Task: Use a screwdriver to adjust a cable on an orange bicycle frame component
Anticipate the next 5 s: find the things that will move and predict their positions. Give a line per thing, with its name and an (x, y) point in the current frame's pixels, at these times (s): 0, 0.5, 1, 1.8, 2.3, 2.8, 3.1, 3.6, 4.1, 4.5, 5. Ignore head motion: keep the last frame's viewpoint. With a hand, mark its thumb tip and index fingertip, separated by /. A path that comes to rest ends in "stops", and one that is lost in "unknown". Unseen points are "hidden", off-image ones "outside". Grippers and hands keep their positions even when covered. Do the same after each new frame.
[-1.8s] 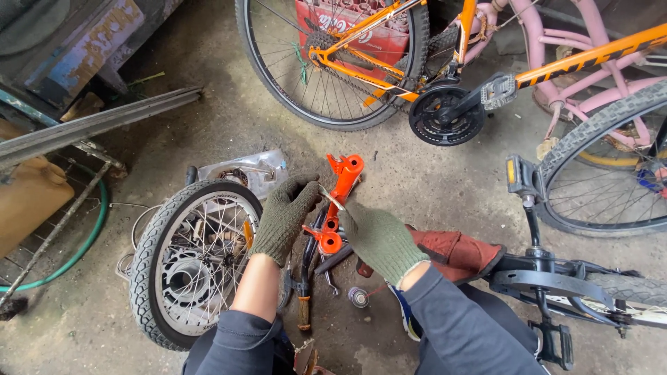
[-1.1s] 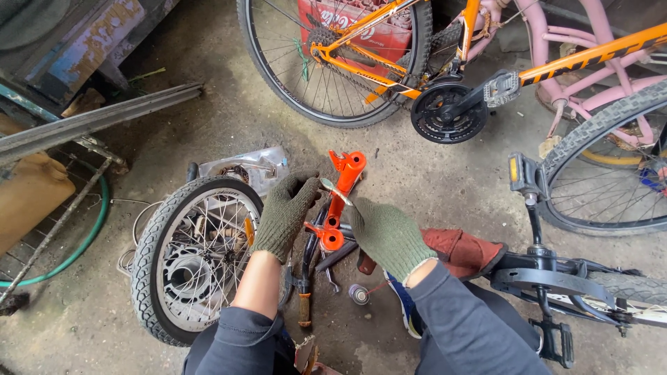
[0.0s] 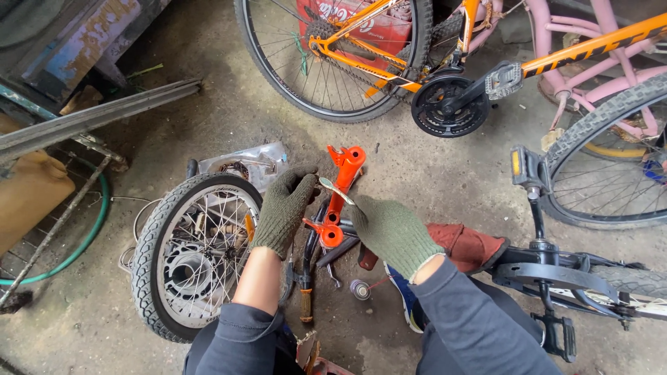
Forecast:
left hand: (313, 175)/(316, 168) (321, 172)/(322, 172) (321, 178)/(321, 172) (319, 189)/(324, 172) (323, 187)/(325, 170) (319, 176)/(318, 168) (319, 179)/(317, 168) (323, 179)/(321, 171) (326, 181)/(325, 176) (326, 177)/(329, 176) (328, 175)/(331, 179)
right hand: (343, 216)/(356, 210) (335, 213)/(348, 215) (340, 239)/(343, 220) (350, 235)/(343, 207) (349, 243)/(340, 204) (355, 252)/(346, 200) (360, 260)/(353, 200) (352, 214)/(354, 206) (359, 254)/(356, 203) (371, 229)/(370, 201) (363, 209)/(370, 209)

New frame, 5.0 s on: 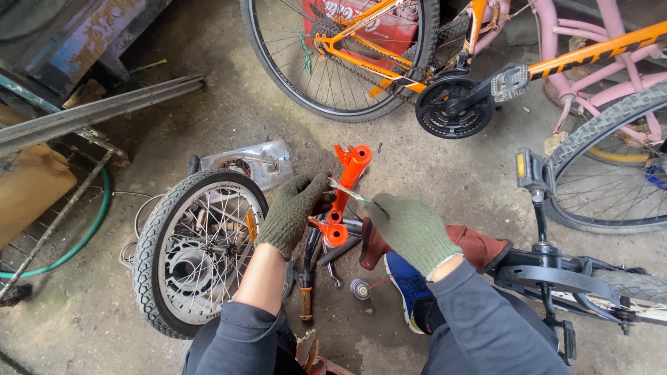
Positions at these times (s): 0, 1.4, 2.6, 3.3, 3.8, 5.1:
left hand: (333, 175)/(335, 178) (313, 176)/(315, 168) (324, 180)/(324, 171) (320, 173)/(324, 166) (326, 173)/(330, 170) (341, 176)/(339, 174)
right hand: (367, 209)/(373, 209) (355, 236)/(365, 232) (358, 226)/(368, 217) (360, 231)/(376, 232) (351, 217)/(365, 218) (357, 228)/(367, 228)

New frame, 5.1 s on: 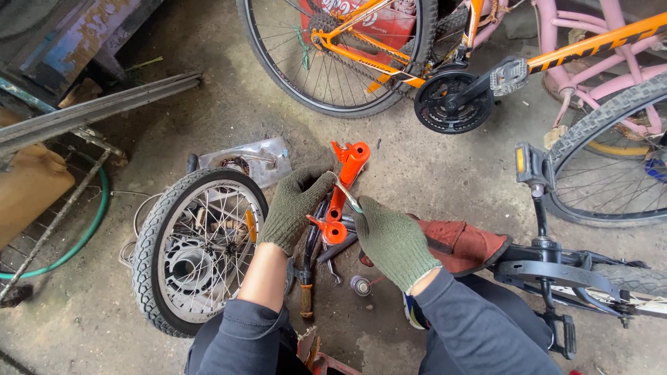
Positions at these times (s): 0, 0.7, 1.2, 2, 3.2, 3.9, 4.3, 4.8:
small rusty metal part: (332, 181) (330, 181) (325, 185) (326, 184) (325, 180) (319, 180) (316, 179) (323, 182)
left hand: (338, 172)/(337, 171) (333, 174)/(333, 168) (323, 173)/(326, 170) (328, 176)/(332, 171) (324, 174)/(328, 166) (316, 175)/(316, 163) (313, 173)/(315, 161) (318, 175)/(321, 167)
right hand: (356, 225)/(365, 224) (355, 240)/(360, 231) (343, 233)/(360, 228) (339, 226)/(359, 224) (346, 232)/(365, 232) (347, 236)/(366, 239) (345, 230)/(364, 234) (348, 233)/(365, 230)

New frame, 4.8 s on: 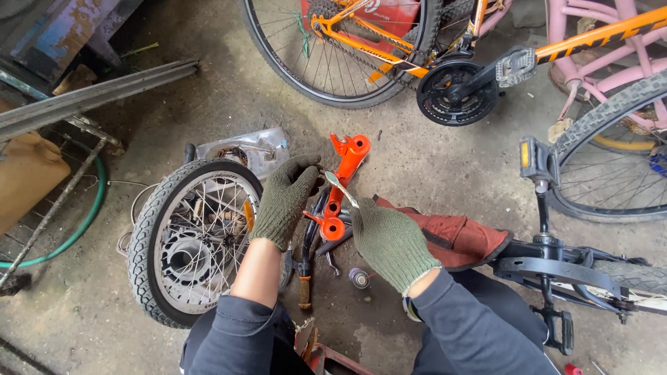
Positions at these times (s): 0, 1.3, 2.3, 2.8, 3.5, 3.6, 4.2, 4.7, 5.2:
left hand: (315, 168)/(318, 159) (320, 163)/(320, 165) (328, 175)/(333, 170) (328, 174)/(330, 164) (329, 168)/(329, 163) (331, 165)/(331, 165) (316, 166)/(319, 158) (319, 164)/(321, 158) (321, 166)/(322, 163)
right hand: (346, 228)/(363, 225) (330, 205)/(337, 188) (371, 220)/(367, 201) (362, 206)/(368, 192) (357, 256)/(355, 200) (359, 256)/(364, 193) (353, 213)/(366, 217) (346, 212)/(358, 214) (355, 252)/(367, 230)

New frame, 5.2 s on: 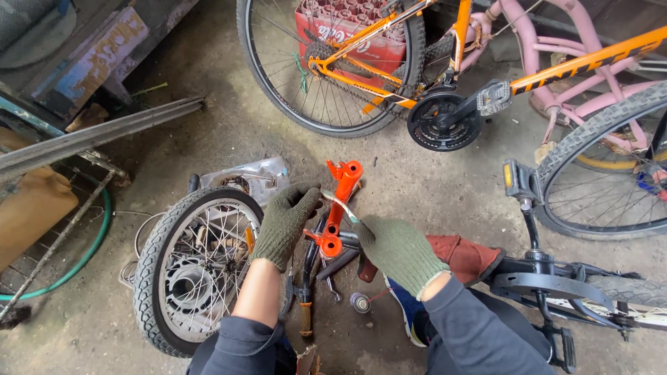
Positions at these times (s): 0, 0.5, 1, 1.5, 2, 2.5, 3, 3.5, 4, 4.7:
right hand: (354, 270)/(364, 248) (347, 257)/(356, 236) (346, 224)/(357, 237) (344, 235)/(361, 243) (342, 240)/(362, 238) (340, 231)/(359, 233) (343, 237)/(356, 231) (335, 247)/(354, 239) (341, 249)/(358, 243) (349, 243)/(365, 241)

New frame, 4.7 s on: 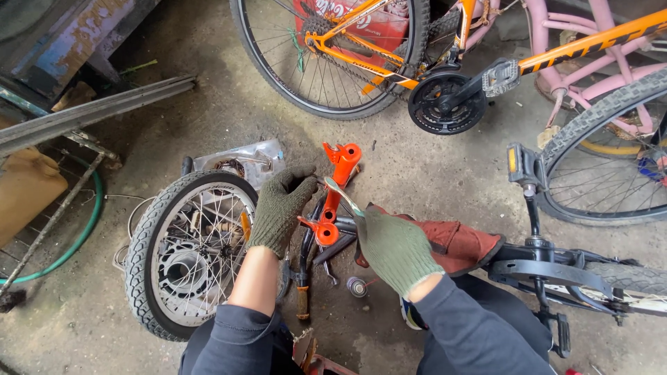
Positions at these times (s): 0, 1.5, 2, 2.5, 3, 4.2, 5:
left hand: (316, 178)/(314, 167) (319, 184)/(321, 171) (319, 183)/(320, 169) (317, 178)/(315, 166) (316, 178)/(314, 168) (302, 174)/(306, 167) (312, 178)/(313, 170)
right hand: (347, 231)/(363, 228) (349, 200)/(358, 218) (358, 249)/(356, 196) (363, 224)/(357, 197) (363, 255)/(363, 198) (351, 214)/(360, 210) (363, 215)/(372, 207)

